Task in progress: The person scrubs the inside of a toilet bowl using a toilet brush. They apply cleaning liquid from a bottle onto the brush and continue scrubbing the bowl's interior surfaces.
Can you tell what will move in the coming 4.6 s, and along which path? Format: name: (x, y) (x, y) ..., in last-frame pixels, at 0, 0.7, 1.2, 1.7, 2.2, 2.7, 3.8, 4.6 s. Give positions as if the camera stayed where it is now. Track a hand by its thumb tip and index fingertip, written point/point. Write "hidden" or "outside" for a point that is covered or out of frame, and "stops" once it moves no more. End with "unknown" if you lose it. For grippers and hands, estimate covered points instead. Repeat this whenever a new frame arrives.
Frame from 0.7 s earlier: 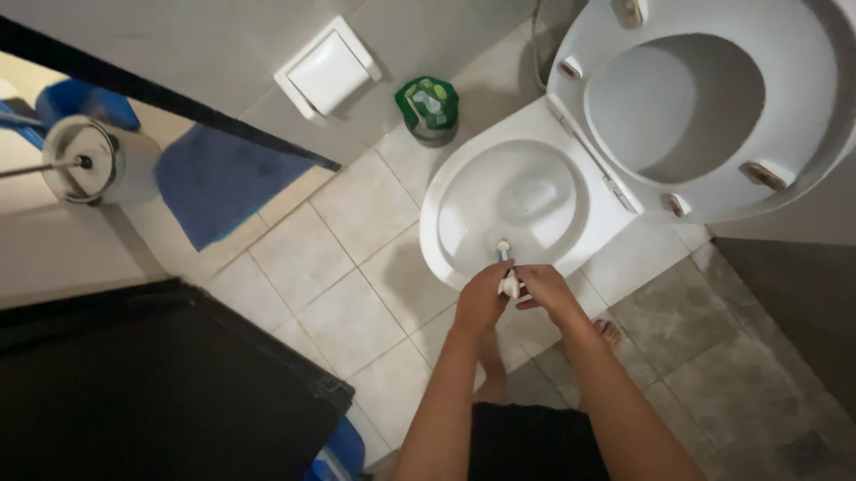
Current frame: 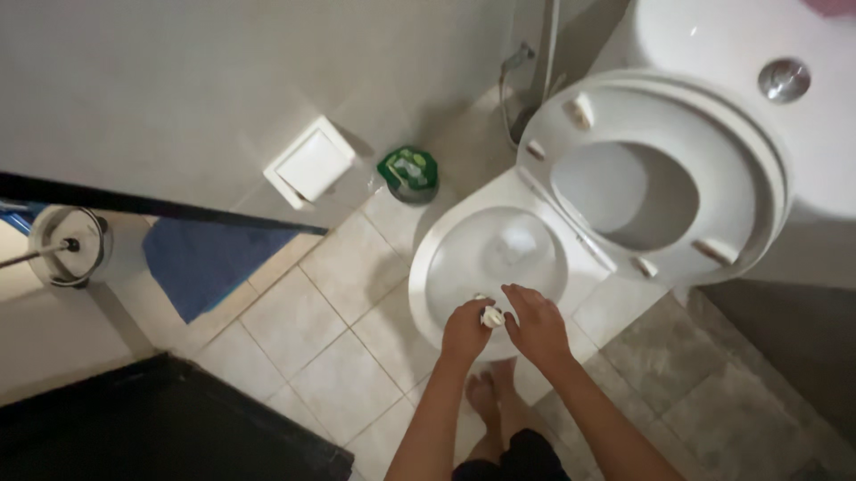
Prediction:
blue and white toilet brush: (487, 310) (473, 203) (440, 45) outside outside outside (410, 75) (406, 227)
white bidet sprayer with hose: hidden outside outside outside outside outside (483, 96) (476, 254)
left hand: (490, 317)/(492, 301) (484, 206)/(482, 191) (456, 44)/(453, 45) outside outside outside (427, 64)/(430, 64) (412, 225)/(411, 226)
right hand: (509, 315)/(506, 287) (509, 189)/(511, 143) (492, 8)/outside outside outside outside (455, 59)/(460, 42) (431, 253)/(452, 239)

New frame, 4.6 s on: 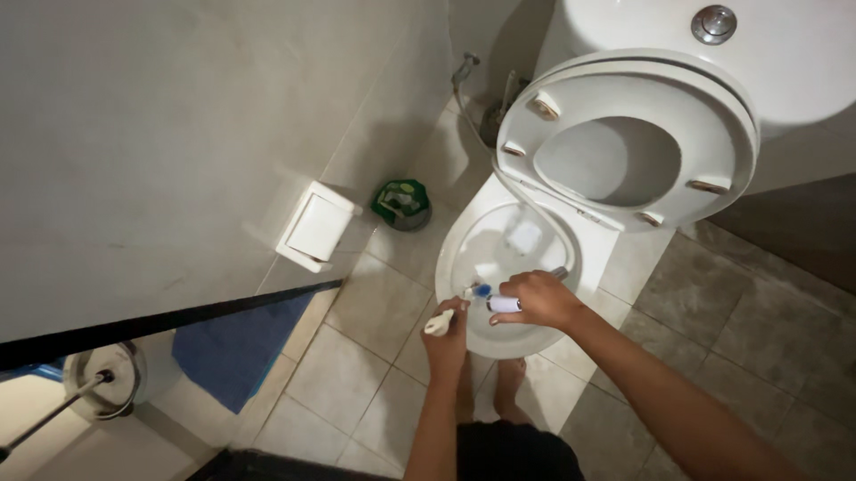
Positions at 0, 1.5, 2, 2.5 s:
blue and white toilet brush: (457, 307) (487, 339) (481, 344) (488, 336)
white bidet sprayer with hose: (522, 294) (544, 312) (538, 307) (548, 312)
left hand: (463, 304)/(462, 304) (491, 355)/(503, 344) (483, 360)/(493, 348) (493, 349)/(499, 332)
right hand: (494, 326)/(506, 303) (519, 337)/(536, 321) (509, 325)/(529, 312) (517, 331)/(537, 317)

